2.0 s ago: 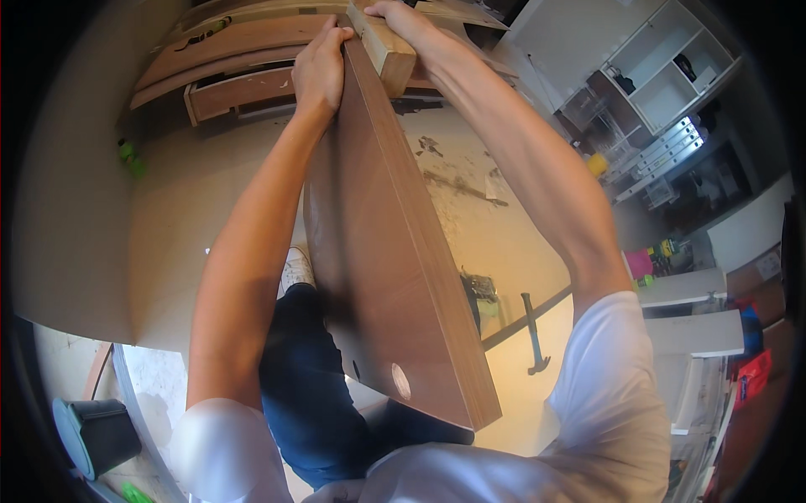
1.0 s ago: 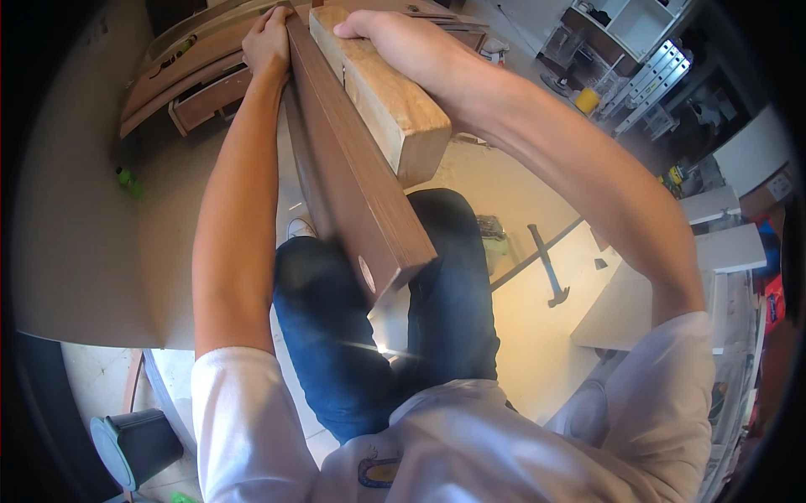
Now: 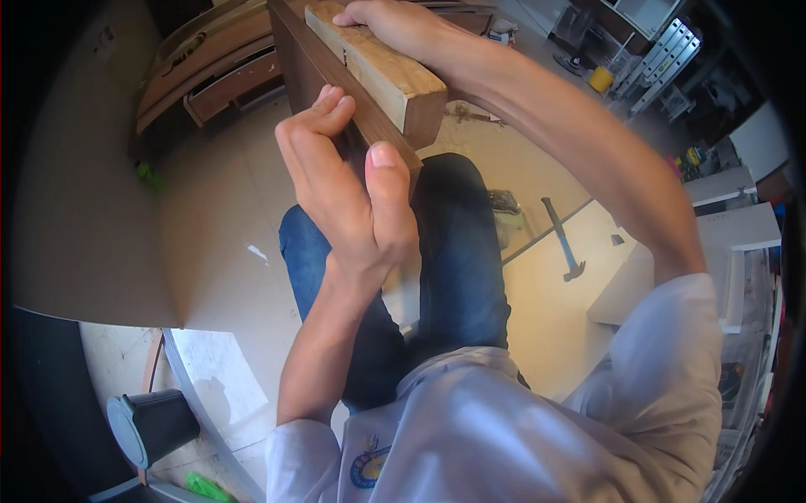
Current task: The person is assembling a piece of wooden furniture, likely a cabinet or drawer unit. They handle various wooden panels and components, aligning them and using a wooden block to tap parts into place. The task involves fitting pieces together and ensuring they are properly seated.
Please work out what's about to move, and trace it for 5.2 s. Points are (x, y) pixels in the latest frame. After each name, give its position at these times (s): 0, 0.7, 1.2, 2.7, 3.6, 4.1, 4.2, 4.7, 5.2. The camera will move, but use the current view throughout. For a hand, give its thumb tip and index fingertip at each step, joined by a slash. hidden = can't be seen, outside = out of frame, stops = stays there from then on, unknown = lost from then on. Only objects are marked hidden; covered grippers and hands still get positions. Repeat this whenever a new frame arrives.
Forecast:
brown wooden panel with round hole: (330, 78) (374, 141) (349, 150) (310, 129) (321, 115) (333, 131) (334, 136) (343, 143) (318, 153)
light wooden block plane: (380, 73) (462, 212) (469, 177) (291, 4) (288, 6) (304, 24) (309, 28) (341, 62) (389, 140)
left hand: (383, 143)/(347, 100) (360, 140)/(343, 108) (329, 159)/(314, 137) (262, 21)/(253, 24) (266, 26)/(269, 16) (251, 27)/(269, 23) (250, 26)/(272, 22) (256, 19)/(259, 7) (256, 18)/(244, 15)
right hand: (341, 11)/(339, 41) (412, 112)/(399, 128) (472, 111)/(426, 134) outside outside outside outside (312, 15)/(306, 8) (367, 67)/(347, 50)

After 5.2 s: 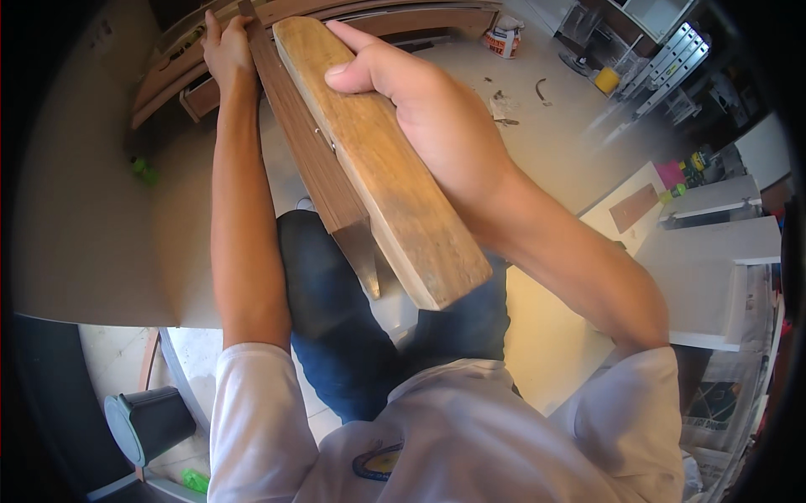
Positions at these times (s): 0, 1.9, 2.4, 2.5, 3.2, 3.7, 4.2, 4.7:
brown wooden panel with round hole: (309, 157) (282, 139) (283, 161) (304, 138) (279, 156) (309, 154) (336, 146) (332, 141)
light wooden block plane: (375, 157) (407, 225) (413, 169) (414, 139) outside (317, 45) (294, 29) (284, 23)
left hand: (243, 16)/(232, 12) (215, 137)/(237, 100) (250, 27)/(250, 13) (305, 67)/outside (402, 34)/(360, 56) outside/(211, 27) (240, 7)/(249, 4) (231, 12)/(240, 8)
right hand: (344, 77)/(331, 52) (432, 191)/(379, 166) (432, 122)/(390, 105) (423, 85)/(374, 74) outside outside/(288, 15) outside/(260, 15) outside/(256, 13)

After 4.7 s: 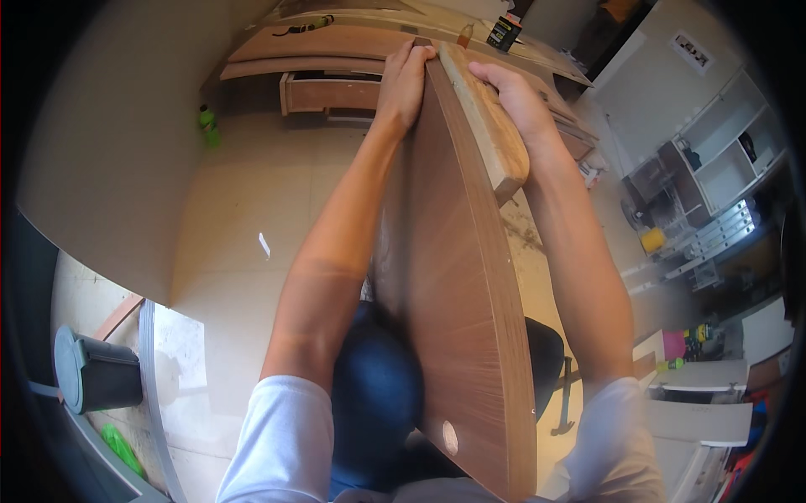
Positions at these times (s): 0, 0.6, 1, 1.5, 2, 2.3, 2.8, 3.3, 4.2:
brown wooden panel with round hole: (456, 270) (453, 254) (420, 246) (383, 277) (365, 276) (421, 260) (413, 241) (392, 248) (350, 270)
light wooden block plane: (485, 119) (460, 72) (442, 70) (468, 135) (465, 136) (471, 114) (451, 101) (425, 65) (476, 212)
left hand: (425, 48)/(424, 45) (430, 50)/(432, 49) (426, 49)/(414, 51) (439, 63)/(426, 67) (411, 42)/(415, 38) (421, 41)/(420, 39) (414, 38)/(412, 41) (403, 36)/(400, 36) (404, 45)/(387, 50)
right hand: (474, 63)/(459, 78) (445, 36)/(438, 47) (451, 35)/(440, 44) (488, 101)/(473, 102) (492, 95)/(477, 80) (488, 64)/(471, 55) (466, 45)/(452, 40) (433, 25)/(420, 34) (497, 178)/(474, 162)

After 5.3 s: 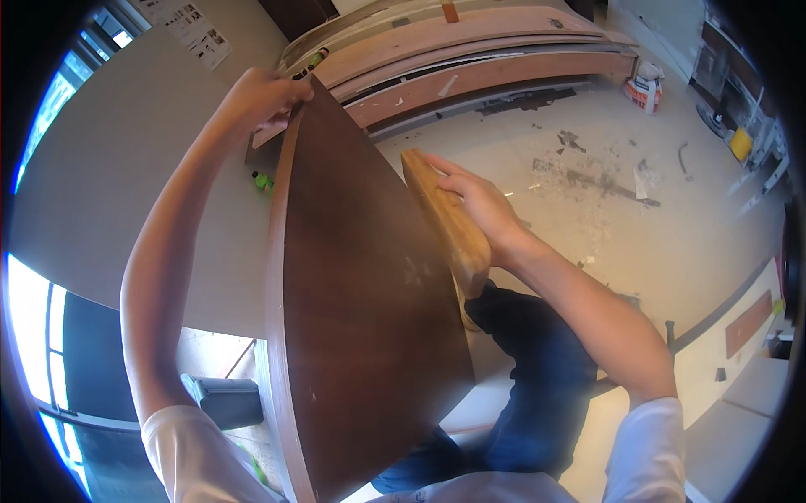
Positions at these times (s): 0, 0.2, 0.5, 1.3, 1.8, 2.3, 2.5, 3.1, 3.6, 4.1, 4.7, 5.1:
brown wooden panel with round hole: (363, 289) (371, 286) (382, 282) (424, 255) (403, 273) (379, 295) (372, 289) (364, 283) (371, 289) (416, 268) (415, 262) (388, 276)
light wooden block plane: (448, 220) (448, 199) (392, 138) (364, 90) (357, 58) (460, 180) (451, 214) (450, 229) (419, 173) (369, 113) (361, 67) (436, 94)
left hand: (306, 93)/(297, 92) (302, 63)/(297, 70) (324, 78)/(331, 73) (323, 71)/(328, 63) (322, 76)/(327, 66) (332, 93)/(330, 103) (331, 71)/(323, 82) (322, 80)/(319, 88) (309, 83)/(313, 70) (325, 78)/(337, 69) (317, 81)/(328, 74) (325, 76)/(325, 74)
right hand: (446, 180)/(427, 160) (448, 157)/(431, 138) (377, 83)/(383, 65) (327, 48)/(335, 44) (343, 31)/(349, 37) (457, 132)/(447, 124) (450, 169)/(439, 156) (448, 185)/(435, 172) (418, 124)/(411, 101) (344, 68)/(357, 55) (335, 39)/(344, 44) (429, 60)/(419, 66)

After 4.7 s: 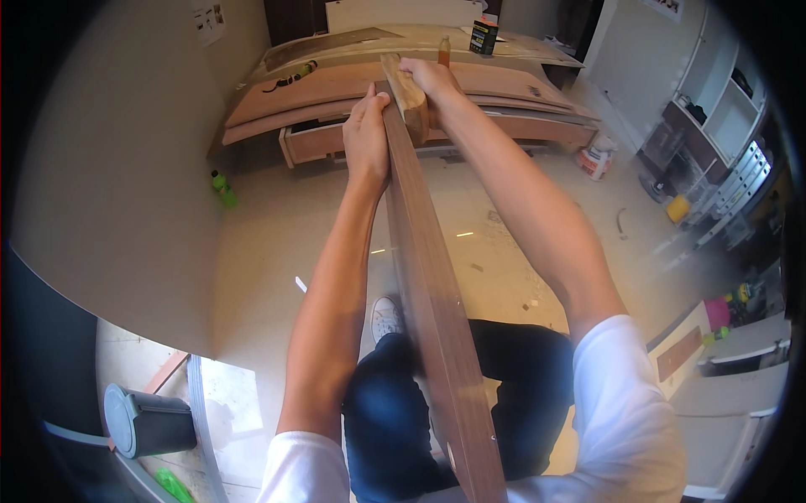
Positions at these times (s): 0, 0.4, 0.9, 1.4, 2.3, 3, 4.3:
brown wooden panel with round hole: (428, 289) (392, 300) (366, 309) (388, 305) (409, 303) (459, 294) (450, 309)
light wooden block plane: (405, 96) (457, 140) (490, 207) (535, 196) (445, 108) (420, 86) (441, 135)
left hand: (383, 96)/(380, 91) (386, 92)/(373, 90) (373, 80)/(351, 85) (426, 89)/(423, 64) (382, 110)/(353, 97) (408, 132)/(390, 110) (395, 127)/(391, 104)
right hand: (398, 61)/(395, 67) (463, 110)/(449, 111) (506, 191)/(487, 184) (572, 179)/(538, 167) (439, 67)/(424, 79) (406, 52)/(394, 61) (427, 88)/(418, 68)

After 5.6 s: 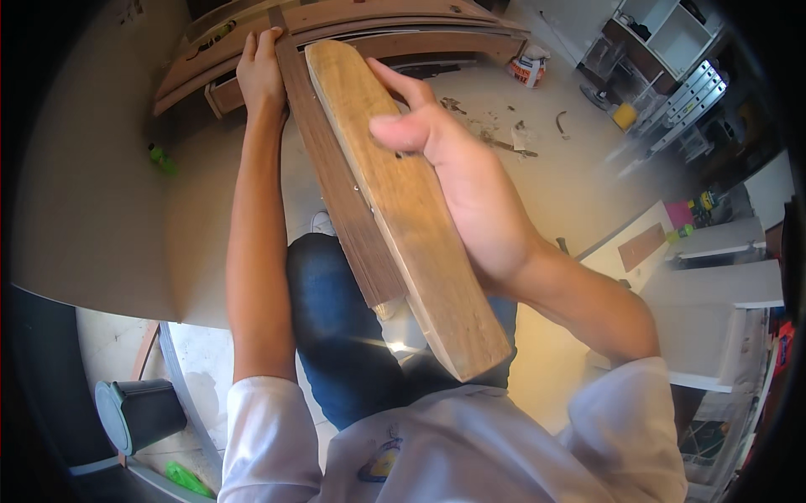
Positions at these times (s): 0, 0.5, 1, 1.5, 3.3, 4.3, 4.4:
brown wooden panel with round hole: (334, 182) (331, 188) (313, 167) (344, 144) (326, 204) (304, 170) (303, 170)
light wooden block plane: (401, 207) (514, 268) (437, 240) (478, 249) (471, 200) (423, 220) (422, 222)
left hand: (281, 34)/(265, 30) (271, 30)/(255, 19) (417, 294)/(380, 248) (423, 274)/(409, 238) (335, 291)/(315, 221) (227, 35)/(217, 51) (222, 31)/(215, 45)
right hand: (388, 117)/(355, 88) (541, 213)/(482, 169) (453, 166)/(411, 121) (491, 172)/(442, 102) (496, 131)/(421, 120) (447, 190)/(398, 171) (447, 190)/(397, 172)

